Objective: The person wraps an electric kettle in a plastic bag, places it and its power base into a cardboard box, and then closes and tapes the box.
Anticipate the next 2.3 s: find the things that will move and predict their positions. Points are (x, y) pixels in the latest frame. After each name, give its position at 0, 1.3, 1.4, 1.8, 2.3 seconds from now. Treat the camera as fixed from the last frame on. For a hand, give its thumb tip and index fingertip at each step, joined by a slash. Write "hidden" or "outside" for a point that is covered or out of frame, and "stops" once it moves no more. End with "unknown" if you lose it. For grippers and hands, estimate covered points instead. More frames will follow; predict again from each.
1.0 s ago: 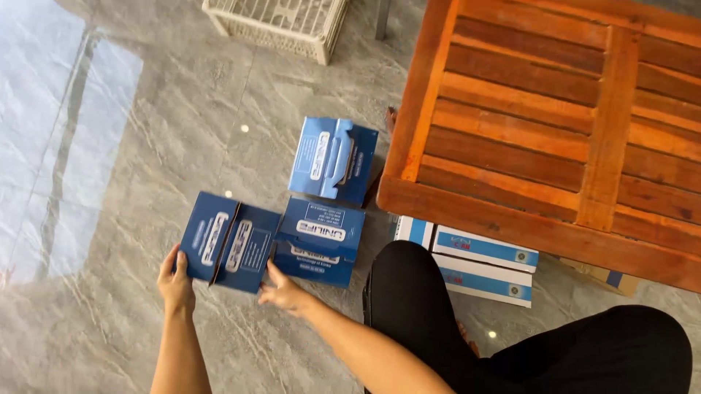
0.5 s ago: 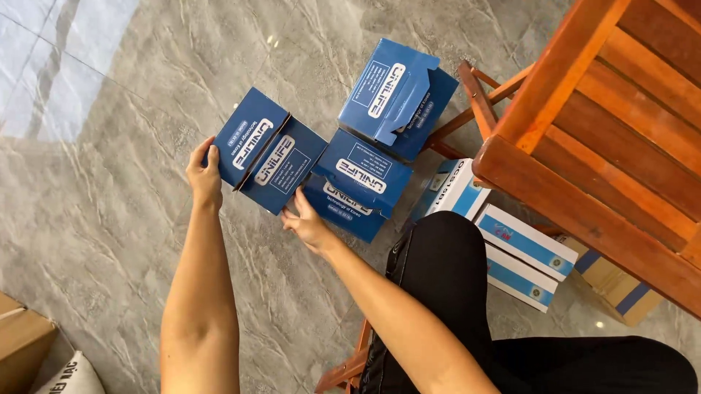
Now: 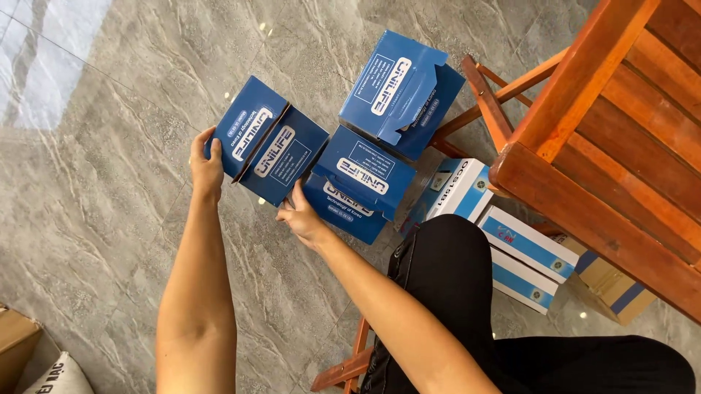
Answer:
blue Unilife cardboard box: (269, 140) (279, 299) stops
left hand: (217, 139)/(214, 129) (576, 199)/(588, 174) (581, 195)/(592, 172) (606, 191)/(609, 171) (642, 205)/(649, 189)
right hand: (273, 218)/(302, 175) (657, 230)/(667, 207) (665, 222)/(672, 197) (674, 241)/outside (678, 267)/outside

